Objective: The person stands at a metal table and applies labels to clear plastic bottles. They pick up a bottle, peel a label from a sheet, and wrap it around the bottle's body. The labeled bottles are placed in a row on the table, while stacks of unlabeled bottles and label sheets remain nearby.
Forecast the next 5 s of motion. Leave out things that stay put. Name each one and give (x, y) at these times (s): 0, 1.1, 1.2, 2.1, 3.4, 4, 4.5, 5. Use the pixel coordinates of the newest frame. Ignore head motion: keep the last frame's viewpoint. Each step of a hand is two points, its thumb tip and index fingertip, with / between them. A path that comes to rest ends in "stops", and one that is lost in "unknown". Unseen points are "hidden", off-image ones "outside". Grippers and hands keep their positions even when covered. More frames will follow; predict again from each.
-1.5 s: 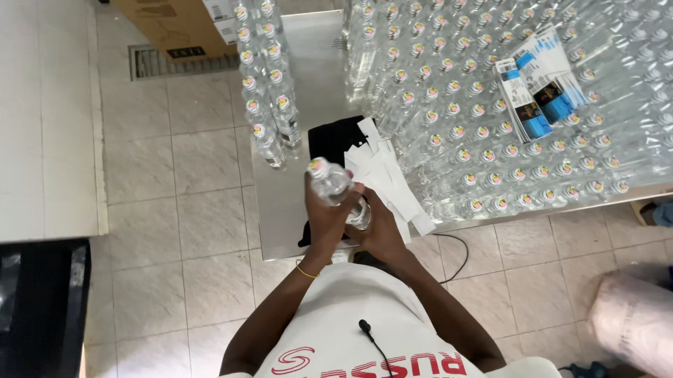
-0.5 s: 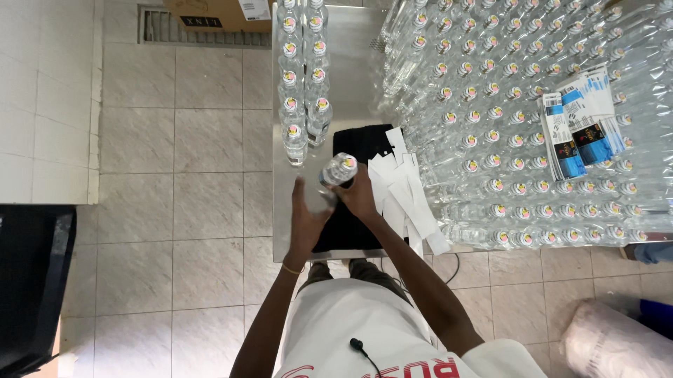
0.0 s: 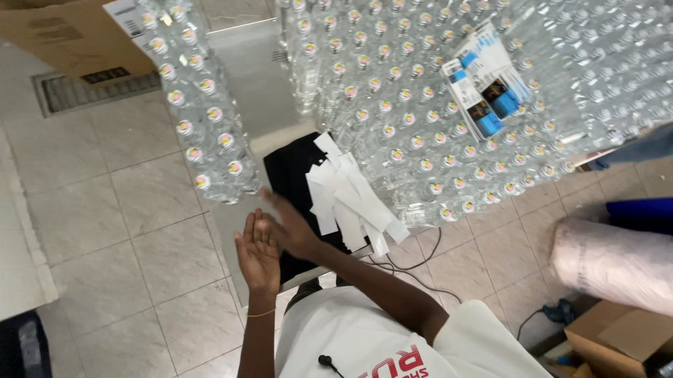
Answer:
clear plastic bottle: hidden (365, 177) (339, 193) (336, 213) stops
blue, black and white label: hidden (467, 99) (466, 99) (341, 207) (352, 226) (374, 221) (375, 195) (384, 212)
left hand: (240, 231)/(254, 210) (371, 186)/(342, 169) (347, 195)/(322, 185) (305, 200)/(306, 195) (333, 229)/(332, 216) (356, 212)/(356, 207) (354, 226)/(343, 215) (351, 226)/(339, 212)
right hand: (259, 224)/(266, 185) (483, 123)/(485, 118) (478, 124)/(485, 118) (366, 221)/(368, 208) (339, 234)/(346, 212) (362, 221)/(366, 209) (415, 177)/(422, 168) (357, 229)/(356, 210)

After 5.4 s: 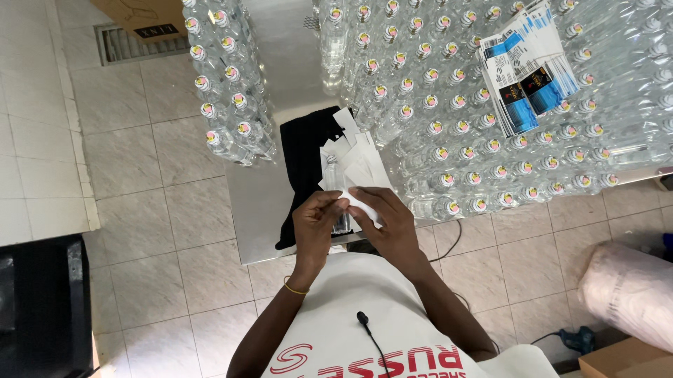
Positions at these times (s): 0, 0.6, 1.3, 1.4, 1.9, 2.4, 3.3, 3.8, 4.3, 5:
blue, black and white label: (363, 207) (356, 209) (370, 207) (371, 208) (375, 213) (372, 201) (367, 211) (372, 203) (383, 179) (406, 204)
white backing paper strip: hidden hidden hidden hidden hidden hidden hidden hidden (347, 171) (386, 155)
left hand: (344, 200)/(344, 194) (341, 205)/(340, 201) (354, 201)/(357, 193) (355, 200)/(358, 193) (368, 201)/(369, 194) (352, 190)/(355, 184) (343, 199)/(347, 186) (361, 197)/(370, 186) (334, 164)/(342, 158) (352, 158)/(358, 163)
right hand: (352, 209)/(352, 192) (349, 215)/(348, 200) (359, 212)/(367, 186) (361, 211)/(368, 188) (377, 201)/(379, 192) (398, 196)/(399, 194) (378, 191)/(376, 189) (371, 202)/(370, 197) (405, 193)/(399, 190) (418, 220)/(416, 213)

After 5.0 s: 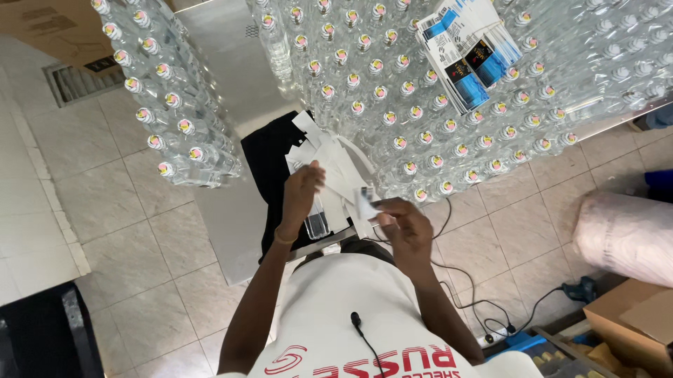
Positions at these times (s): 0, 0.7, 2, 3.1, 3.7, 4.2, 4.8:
clear plastic bottle: (312, 210) (312, 210) (312, 210) (312, 210) (312, 210) (286, 202) (279, 229)
blue, black and white label: (366, 205) (297, 226) (318, 224) (315, 226) (315, 223) (316, 224) (308, 243)
left hand: (315, 163)/(323, 167) (291, 213)/(290, 203) (308, 227)/(297, 224) (305, 229)/(299, 224) (308, 222)/(305, 223) (248, 237)/(273, 215) (288, 216)/(260, 199)
right hand: (380, 219)/(377, 213) (313, 261)/(305, 255) (330, 219)/(335, 229) (332, 220)/(338, 231) (322, 221)/(329, 221) (315, 236)/(337, 196) (297, 250)/(307, 208)

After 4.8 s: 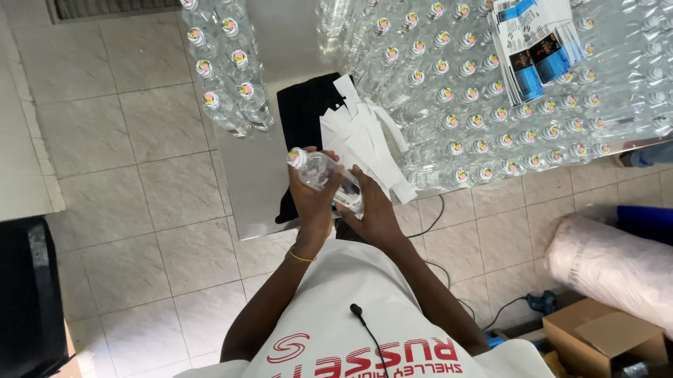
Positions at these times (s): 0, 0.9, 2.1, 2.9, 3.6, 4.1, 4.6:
clear plastic bottle: (328, 180) (308, 187) (288, 160) (258, 131) stops
clear plastic bottle: hidden hidden hidden hidden (415, 95) (381, 120) (344, 174)
blue, black and white label: (350, 200) (288, 196) (270, 165) hidden hidden hidden hidden
blue, black and white label: hidden hidden hidden hidden (517, 42) (528, 40) (375, 138)
left hand: (339, 168)/(311, 146) (297, 207)/(273, 179) (261, 190)/(245, 177) (284, 149)/(311, 135) (415, 99)/(417, 67) (374, 116)/(346, 96) (340, 142)/(320, 129)
right hand: (335, 206)/(353, 166) (284, 218)/(290, 169) (270, 177)/(278, 149) (305, 163)/(305, 128) (514, 86)/(519, 76) (555, 88)/(559, 81) (411, 163)/(408, 153)

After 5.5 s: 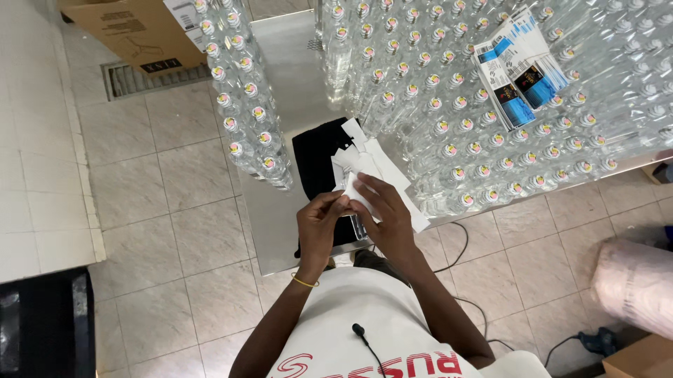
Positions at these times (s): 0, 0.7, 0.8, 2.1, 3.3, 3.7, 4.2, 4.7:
blue, black and white label: (368, 200) (383, 207) (391, 209) (413, 179) (379, 201) (381, 210) (384, 210) (387, 207)
left hand: (344, 197)/(347, 189) (351, 202)/(350, 193) (353, 198)/(354, 192) (398, 212)/(384, 189) (360, 206)/(359, 199) (357, 209)/(356, 202) (361, 210)/(361, 200) (368, 201)/(368, 197)
right hand: (352, 202)/(354, 183) (359, 208)/(362, 193) (360, 209)/(360, 194) (431, 155)/(435, 140) (367, 211)/(370, 183) (366, 216)/(363, 195) (374, 215)/(379, 193) (376, 210)/(380, 191)

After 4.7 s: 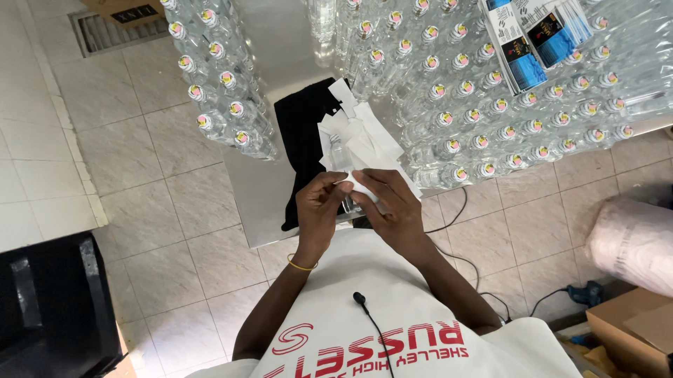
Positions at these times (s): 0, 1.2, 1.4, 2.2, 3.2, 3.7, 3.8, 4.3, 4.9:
blue, black and white label: (366, 189) (367, 186) (366, 186) (350, 186) (359, 176) (364, 167) (370, 171) (467, 202) (341, 189)
white backing paper strip: hidden hidden hidden hidden (343, 167) (339, 156) (338, 153) (368, 117) (390, 124)
left hand: (347, 182)/(348, 177) (361, 177)/(362, 162) (353, 179)/(352, 158) (349, 177)/(336, 155) (328, 167)/(336, 163) (339, 161)/(350, 162) (333, 155)/(344, 160) (373, 118)/(364, 120) (339, 185)/(340, 177)
right hand: (354, 194)/(357, 174) (373, 174)/(369, 168) (384, 170)/(386, 166) (368, 186)/(364, 176) (376, 176)/(371, 173) (386, 172)/(384, 168) (396, 174)/(393, 169) (499, 214)/(497, 206) (373, 225)/(365, 220)

